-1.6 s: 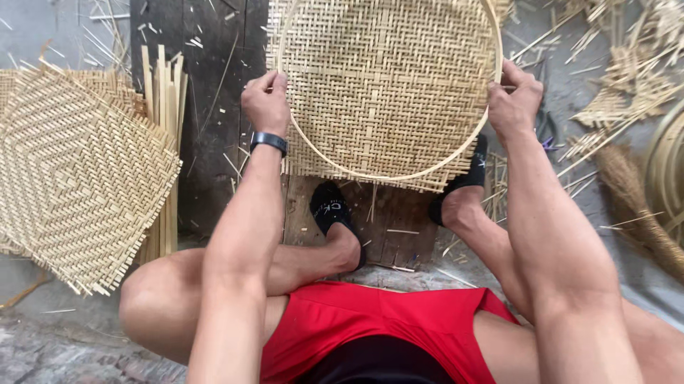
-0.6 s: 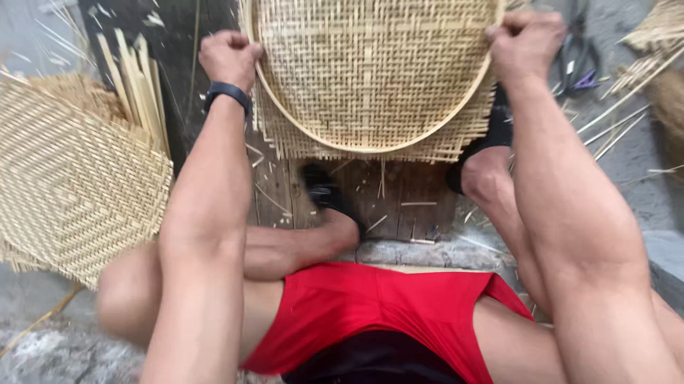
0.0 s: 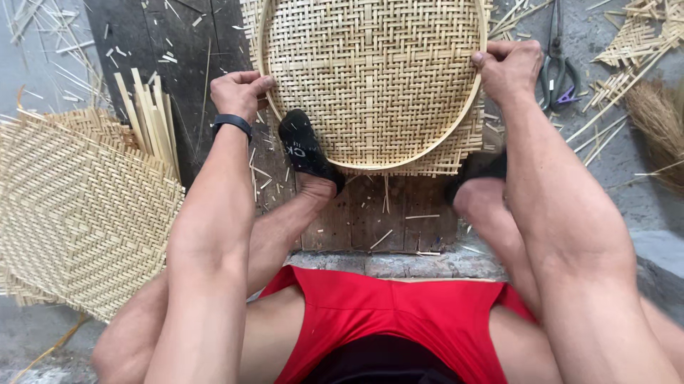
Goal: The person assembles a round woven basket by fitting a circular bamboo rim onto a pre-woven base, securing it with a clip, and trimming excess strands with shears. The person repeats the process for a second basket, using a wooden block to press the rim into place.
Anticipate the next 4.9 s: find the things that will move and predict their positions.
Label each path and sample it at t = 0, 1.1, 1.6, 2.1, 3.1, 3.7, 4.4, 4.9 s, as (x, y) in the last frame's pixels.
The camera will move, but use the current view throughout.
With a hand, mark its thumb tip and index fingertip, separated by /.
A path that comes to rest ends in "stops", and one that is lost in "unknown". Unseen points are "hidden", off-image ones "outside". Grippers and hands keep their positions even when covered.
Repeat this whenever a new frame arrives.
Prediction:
round bamboo hoop rim: (372, 55) (379, 61) (378, 56) (383, 47) (384, 80) (380, 75) (374, 85) (375, 85)
woven bamboo basket base: (371, 62) (378, 66) (377, 58) (380, 40) (386, 73) (379, 68) (371, 82) (372, 83)
right hand: (476, 52)/(481, 43) (378, 167)/(355, 120) (343, 173)/(349, 127) (401, 16)/outside outside/(474, 4) outside outside outside

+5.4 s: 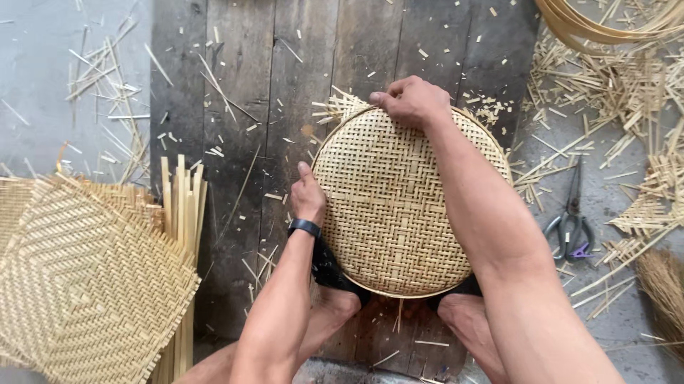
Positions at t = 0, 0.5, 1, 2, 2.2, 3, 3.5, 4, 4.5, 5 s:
round bamboo hoop rim: (409, 199) (409, 195) (400, 176) (406, 204) (406, 204) (457, 230) (421, 218) (426, 224) (429, 232) (414, 229)
woven bamboo basket base: (406, 201) (409, 195) (400, 176) (406, 204) (406, 204) (456, 236) (420, 222) (425, 227) (428, 234) (413, 231)
round wooden mold with square handle: hidden hidden hidden hidden hidden (447, 213) (416, 216) (420, 219) (420, 226) (406, 223)
left hand: (302, 161)/(315, 183) (325, 173)/(305, 161) (329, 246)/(330, 246) (313, 227)/(321, 236) (296, 173)/(298, 180) (329, 179)/(334, 162) (349, 201)/(327, 188) (356, 193)/(319, 171) (390, 242)/(386, 199) (382, 234)/(374, 198)
right hand: (372, 98)/(388, 103) (467, 225)/(456, 231) (415, 270)/(423, 278) (624, 170)/(612, 177) (568, 182)/(575, 187) (614, 220)/(562, 198) (489, 225)/(500, 217) (485, 216)/(531, 200) (436, 246)/(485, 208) (553, 245)/(559, 235)

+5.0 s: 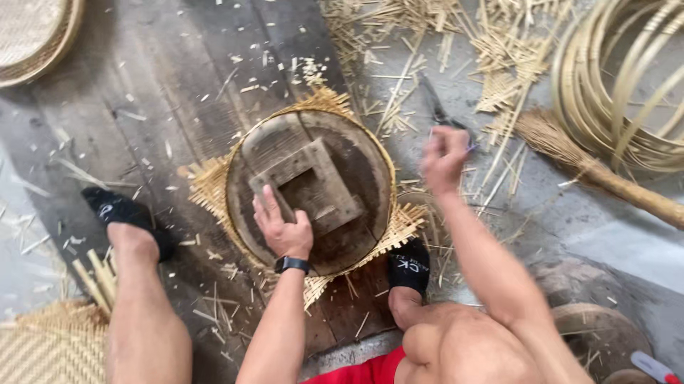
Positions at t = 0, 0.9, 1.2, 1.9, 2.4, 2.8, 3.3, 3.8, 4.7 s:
large metal shears: (440, 115) (437, 132) (435, 174) (415, 144) (392, 119) (404, 152) (374, 127) (441, 159) (404, 147)
left hand: (296, 212)/(264, 185) (294, 217)/(241, 202) (298, 205)/(256, 174) (302, 193)/(261, 168) (301, 198)/(257, 168) (295, 198)/(268, 157) (293, 200)/(267, 159) (301, 187)/(247, 168) (292, 197)/(251, 166)
right hand: (434, 142)/(433, 132) (437, 164)/(449, 150) (431, 192)/(446, 182) (423, 162)/(438, 147) (405, 132)/(416, 121) (406, 166)/(424, 154) (390, 137)/(402, 118) (425, 168)/(438, 157) (408, 158)/(424, 152)

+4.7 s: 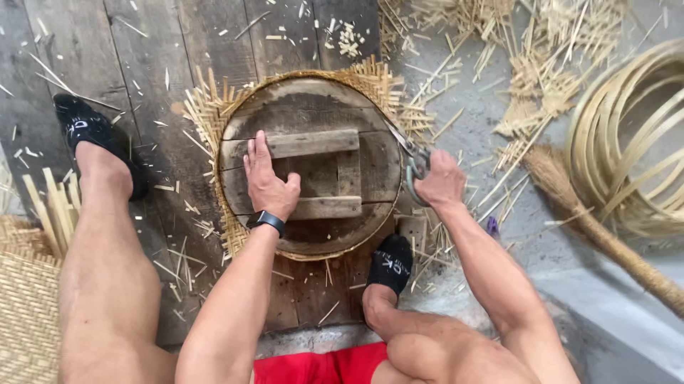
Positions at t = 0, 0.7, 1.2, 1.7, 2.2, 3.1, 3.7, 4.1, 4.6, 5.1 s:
large metal shears: (413, 153) (427, 163) (418, 140) (431, 161) (400, 123) (385, 120) (390, 132) (367, 110) (392, 141) (404, 143)
small woven bamboo offcut: hidden hidden hidden hidden hidden (407, 148) (407, 180) (408, 189) (408, 202) (408, 202)
left hand: (291, 174)/(257, 130) (297, 170)/(279, 117) (296, 171)/(278, 118) (295, 164)/(285, 112) (294, 193)/(232, 178) (289, 191)/(235, 163) (282, 185)/(251, 139) (283, 187)/(250, 138) (287, 175)/(218, 174) (283, 195)/(222, 173)
right hand: (414, 164)/(431, 163) (424, 168)/(442, 168) (417, 139)/(436, 132) (426, 163)/(434, 148) (404, 137)/(415, 132) (398, 109)/(406, 112) (401, 142)/(413, 139) (383, 115)/(398, 113) (421, 140)/(412, 143) (408, 157)/(424, 148)

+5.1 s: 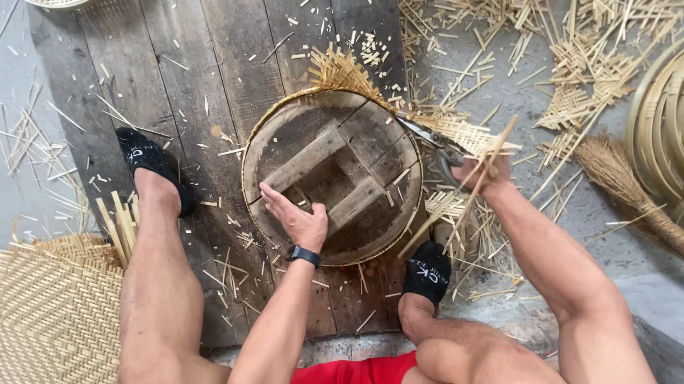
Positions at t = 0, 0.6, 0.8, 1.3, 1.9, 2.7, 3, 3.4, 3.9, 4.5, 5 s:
round bamboo hoop rim: (332, 177) (334, 176) (333, 176) (335, 178) (333, 179) (332, 179) (329, 182) (333, 185) (334, 190) stops
round wooden mold with square handle: (331, 179) (332, 179) (330, 178) (333, 181) (332, 182) (330, 182) (327, 184) (329, 187) (331, 191) stops
large metal shears: (438, 143) (409, 111) (401, 109) (416, 123) (408, 114) (410, 111) (404, 117) (405, 121) (414, 132) (466, 101) (518, 132)
left hand: (316, 204)/(257, 186) (316, 203)/(258, 183) (312, 202)/(255, 177) (311, 199)/(267, 157) (305, 197)/(270, 146) (321, 201)/(262, 207) (315, 202)/(254, 196) (315, 203)/(256, 188) (309, 205)/(259, 173) stops
right hand: (443, 158)/(461, 147) (422, 129)/(440, 112) (427, 121)/(433, 113) (433, 131)/(444, 129) (430, 128)/(438, 117) (419, 130)/(441, 108) (429, 130)/(437, 125) (414, 140)/(435, 124) (422, 151)/(442, 128) (460, 114)/(468, 117) (495, 127)/(523, 135)

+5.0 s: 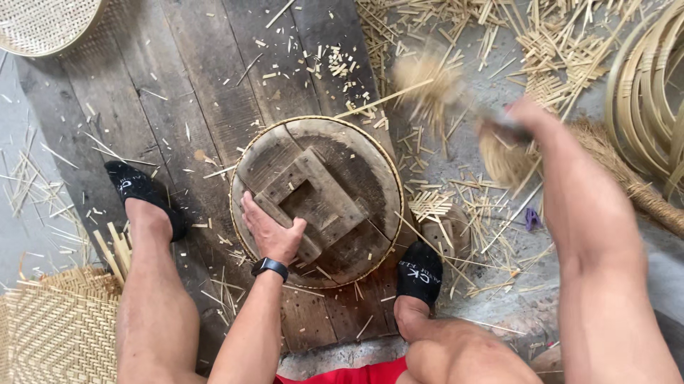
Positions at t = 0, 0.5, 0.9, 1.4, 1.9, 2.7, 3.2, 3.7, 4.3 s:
round bamboo hoop rim: (317, 202) (315, 205) (317, 204) (319, 204) (317, 206) (320, 199) (322, 193) (323, 163) (323, 163)
round wooden mold with square handle: (314, 202) (312, 204) (314, 204) (316, 205) (317, 208) (317, 201) (319, 194) (320, 164) (322, 164)
large metal shears: (497, 122) (502, 180) (492, 158) stops
left hand: (299, 218)/(243, 191) (295, 223)/(240, 198) (293, 221)/(242, 197) (297, 130)/(291, 119) (356, 138)/(344, 135) (266, 137)/(264, 134) (246, 168)/(242, 174) (248, 193)/(249, 199) (288, 241)/(291, 242)
right hand: (475, 119)/(505, 124) (486, 191)/(511, 189) (418, 238)/(417, 212) (496, 98)/(504, 97) (390, 199)/(395, 197) (398, 209)/(400, 202) (402, 206)/(404, 200) (412, 160)/(415, 152) (415, 193)/(414, 189)

